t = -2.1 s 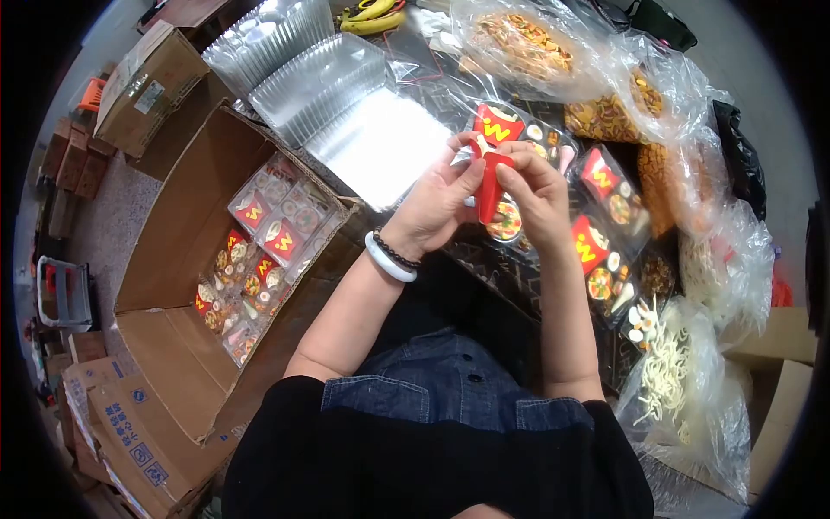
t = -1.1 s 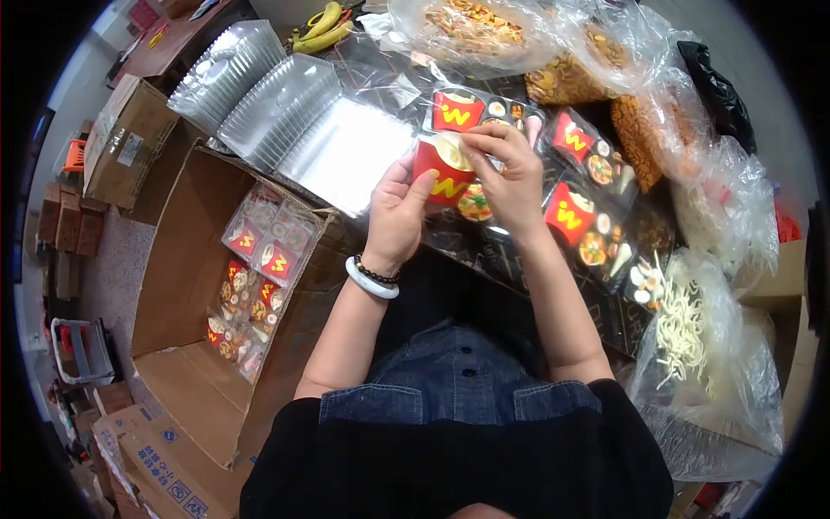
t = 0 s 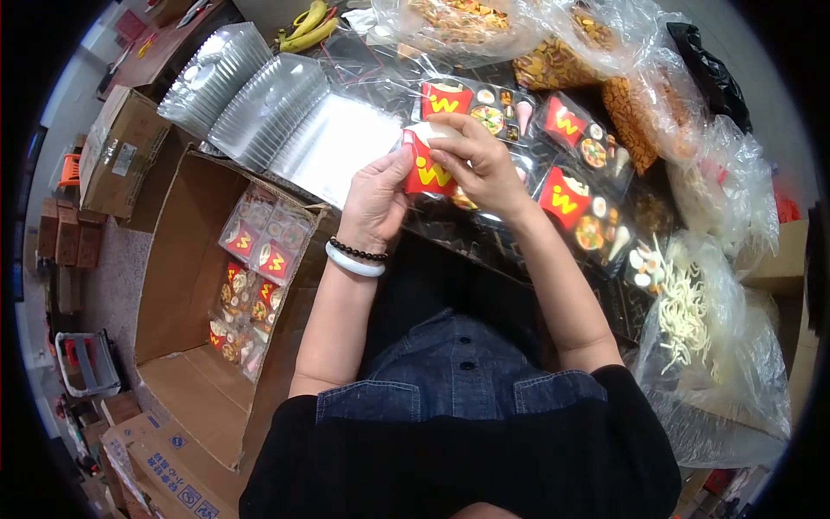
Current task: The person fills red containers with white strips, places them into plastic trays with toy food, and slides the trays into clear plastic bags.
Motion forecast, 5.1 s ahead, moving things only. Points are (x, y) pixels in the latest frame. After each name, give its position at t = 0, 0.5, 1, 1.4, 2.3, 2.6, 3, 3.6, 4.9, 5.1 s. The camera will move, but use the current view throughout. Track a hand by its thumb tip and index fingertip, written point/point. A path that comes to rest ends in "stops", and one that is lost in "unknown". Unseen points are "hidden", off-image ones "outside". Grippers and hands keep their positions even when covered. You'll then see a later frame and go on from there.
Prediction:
clear plastic bag: (368, 73) (368, 73) (368, 73) (368, 73) (368, 73) (368, 73) (368, 73) (370, 69) (407, 234) (414, 258)
left hand: (400, 146)/(419, 143) (411, 154)/(412, 150) (414, 158)/(407, 141) (437, 184)/(429, 157) (415, 181)/(417, 165) (393, 173)/(388, 153) (414, 180)/(405, 156) (394, 104)/(391, 86) (340, 217)/(321, 149) (321, 219)/(317, 177)
right hand: (432, 156)/(429, 143) (429, 156)/(426, 146) (428, 157)/(427, 155) (467, 150)/(472, 130) (484, 215)/(470, 139) (468, 220)/(445, 153) (455, 222)/(445, 152) (456, 226)/(451, 151) (392, 209)/(389, 205) (398, 230)/(396, 228)

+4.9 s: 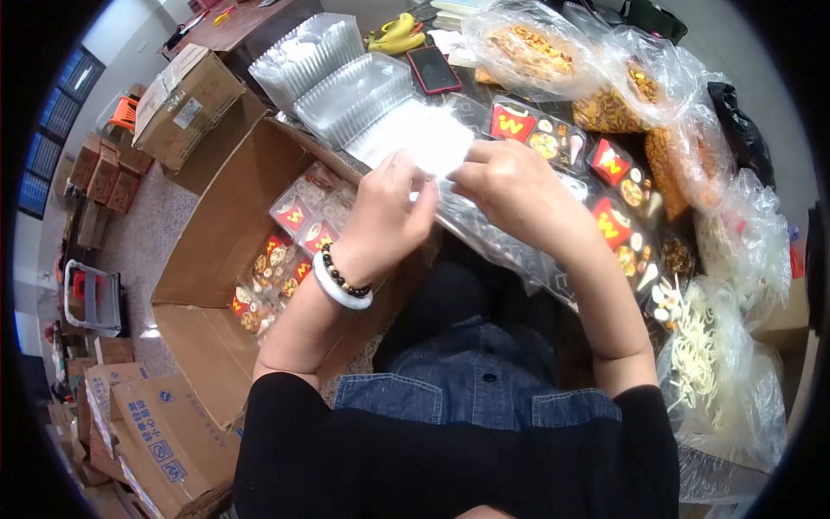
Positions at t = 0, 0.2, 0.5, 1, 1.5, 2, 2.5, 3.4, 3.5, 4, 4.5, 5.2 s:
red fries container with white strips: (497, 187) (497, 187) (497, 187) (497, 187) (497, 187) (497, 187) (496, 188) (537, 245) (531, 257) (490, 235) (495, 207) (492, 220)
clear plastic tray with toy food: (560, 195) (560, 195) (560, 195) (560, 195) (560, 195) (560, 195) (527, 198) (566, 261) (561, 272) (521, 251) (520, 223) (523, 234)
clear plastic bag: (473, 223) (475, 245) (466, 275) (460, 283) (463, 283) (461, 283) (403, 203) (452, 120) (456, 121) (448, 157) (430, 148) (446, 147)
left hand: (427, 189)/(430, 128) (411, 187)/(420, 149) (411, 204)/(416, 178) (416, 214)/(420, 205) (411, 218)/(410, 200) (414, 241)/(442, 235) (349, 162)/(368, 128) (459, 169)/(487, 142) (469, 185)/(489, 164) (464, 209)/(505, 191) (470, 204)/(503, 178) (460, 197)/(506, 182)
right hand: (476, 190)/(474, 186) (478, 207)/(475, 206) (462, 243)/(459, 242) (442, 262)/(458, 252) (460, 262)/(460, 262) (463, 265)/(461, 262) (515, 234)/(519, 171) (557, 287)/(568, 220) (551, 300)/(561, 234) (507, 277)/(520, 215) (505, 248)/(527, 195) (507, 259)/(521, 201)

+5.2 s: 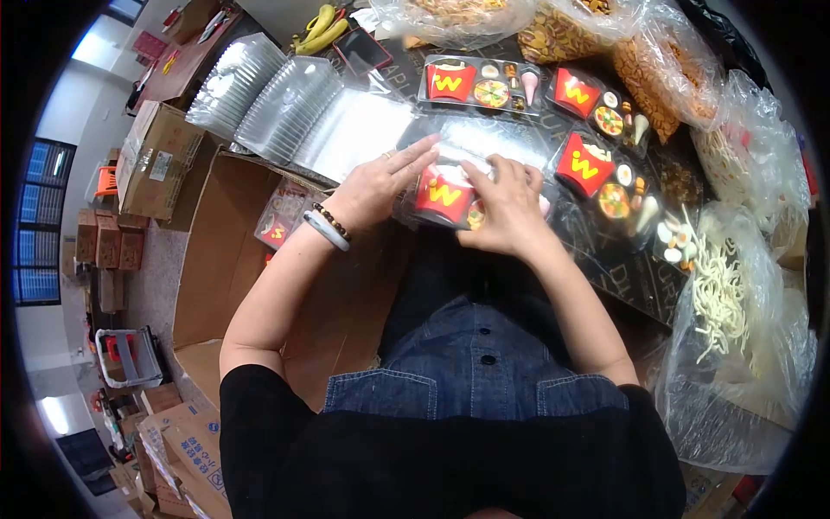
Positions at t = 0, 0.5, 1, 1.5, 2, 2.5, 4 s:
red fries container with white strips: (444, 192) (445, 170) (437, 175) (437, 175) (437, 175) (442, 168) (433, 168)
clear plastic tray with toy food: (473, 201) (472, 184) (472, 190) (472, 190) (472, 190) (471, 181) (458, 184)
clear plastic bag: (376, 130) (374, 128) (349, 127) (343, 126) (346, 117) (366, 119) (380, 127)
left hand: (398, 180)/(438, 149) (388, 180)/(434, 146) (357, 153)/(375, 139) (324, 145)/(330, 134) (358, 156)/(367, 127) (378, 168)/(398, 123) (392, 198)/(438, 154)
right hand: (470, 231)/(468, 163) (455, 211)/(475, 148) (404, 119)/(405, 100) (400, 115)/(396, 101) (405, 113)/(411, 108) (467, 213)/(470, 148) (457, 211)/(455, 144)

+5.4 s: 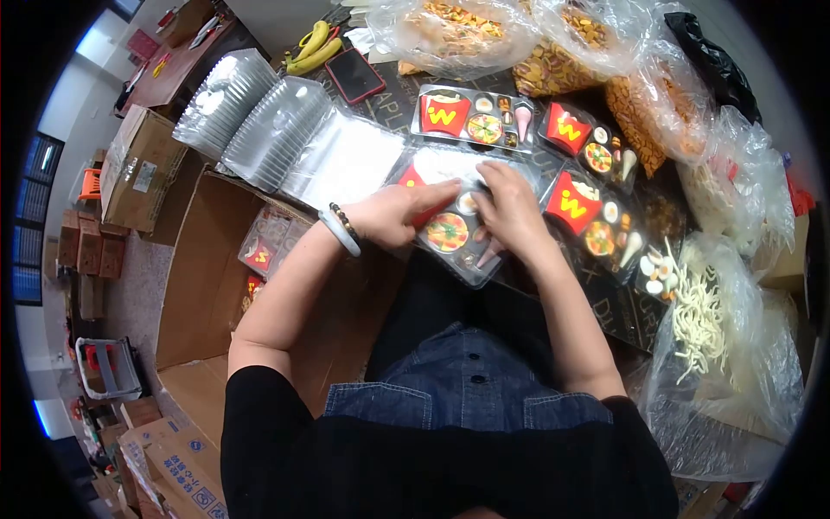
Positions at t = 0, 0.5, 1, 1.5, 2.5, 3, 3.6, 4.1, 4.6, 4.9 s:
red fries container with white strips: (418, 191) (409, 182) (405, 181) (404, 182) (413, 185) (420, 186) (424, 181) (441, 186) (482, 352) (489, 319)
clear plastic tray with toy food: (450, 221) (445, 214) (445, 213) (443, 212) (445, 221) (449, 223) (447, 210) (459, 216) (486, 322) (490, 290)
clear plastic bag: (434, 188) (417, 181) (417, 181) (420, 182) (424, 194) (443, 213) (447, 210) (465, 219) (489, 286) (490, 274)
left hand: (402, 227)/(462, 184) (403, 225)/(457, 189) (401, 223)/(452, 189) (400, 225)/(451, 189) (447, 268)/(447, 187) (440, 264)/(460, 207) (450, 248)/(491, 229) (460, 290)/(530, 270) (458, 253)/(512, 168) (457, 228)/(457, 227)
right hand: (477, 196)/(481, 167) (439, 159)/(431, 150) (428, 155)/(418, 147) (424, 149)/(423, 147) (470, 170)/(473, 169) (505, 214)/(519, 194) (494, 258)/(487, 253) (501, 266)/(505, 266) (541, 229)/(531, 233) (522, 221)/(516, 227)

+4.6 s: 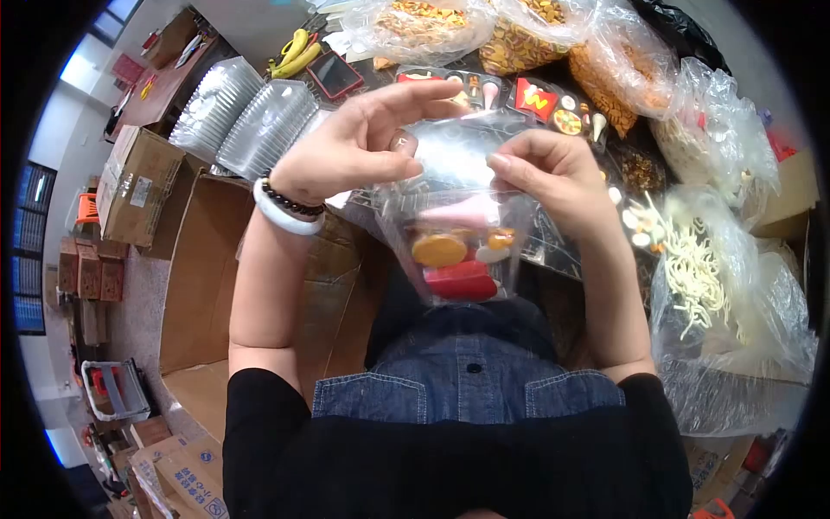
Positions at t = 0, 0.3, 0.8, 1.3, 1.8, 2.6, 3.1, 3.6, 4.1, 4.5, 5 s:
red fries container with white strips: (459, 280) (474, 275) (464, 275) (471, 277) (469, 289) (468, 297) (469, 283) (479, 289) (402, 187) stops
clear plastic tray with toy food: (458, 247) (472, 247) (463, 247) (469, 245) (470, 255) (468, 268) (463, 253) (465, 253) (441, 191) (439, 201) (435, 201)
clear plastic bag: (456, 214) (470, 232) (462, 235) (469, 240) (470, 250) (468, 266) (463, 251) (466, 250) (441, 189) (439, 201) (435, 201)
left hand: (421, 178)/(461, 109) (434, 191)/(434, 191) (423, 182)/(427, 179) (439, 199)/(433, 183) (439, 201)/(440, 189) (418, 239)/(423, 242) (411, 220)/(413, 219) (431, 220)/(446, 199) (460, 224)/(471, 188) (453, 243)/(445, 193) (438, 243)/(442, 192)
right hand: (497, 158)/(491, 167) (494, 179)/(490, 186) (482, 165)/(478, 165) (483, 164)/(478, 164) (499, 215)/(494, 210) (499, 248)/(488, 239) (525, 240)/(524, 210) (493, 203)/(483, 194) (543, 183)/(532, 172) (506, 195)/(510, 172) (480, 208)/(493, 167)

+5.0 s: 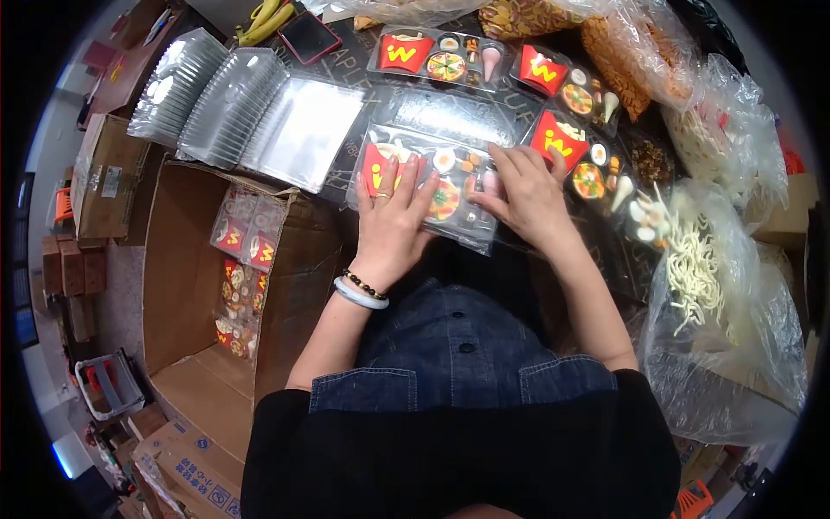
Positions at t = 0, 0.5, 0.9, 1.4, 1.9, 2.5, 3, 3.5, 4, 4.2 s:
red fries container with white strips: (388, 173) (382, 182) (363, 217) (383, 242) (356, 184) (318, 252) (355, 285) (425, 166) (481, 219) (513, 327)
clear plastic tray with toy food: (427, 187) (424, 193) (415, 218) (437, 236) (409, 201) (393, 230) (413, 258) (472, 198) (517, 250) (552, 281)
clear plastic bag: (427, 187) (424, 193) (415, 215) (438, 234) (409, 201) (393, 230) (413, 258) (472, 198) (516, 253) (552, 281)
left hand: (429, 232)/(435, 177) (385, 210)/(392, 202) (401, 245)/(396, 216) (410, 265)/(402, 227) (375, 221)/(386, 194) (371, 256)/(369, 210) (360, 268)/(374, 236) (429, 204)/(440, 181) (506, 264)/(537, 251) (542, 271)/(556, 240)
right hand: (479, 196)/(496, 149) (495, 217)/(510, 179) (546, 204)/(539, 180) (547, 211)/(534, 200) (552, 185)/(525, 178) (496, 238)/(489, 180) (546, 213)/(518, 166) (561, 205)/(537, 156) (607, 241)/(591, 213) (610, 290)/(640, 266)

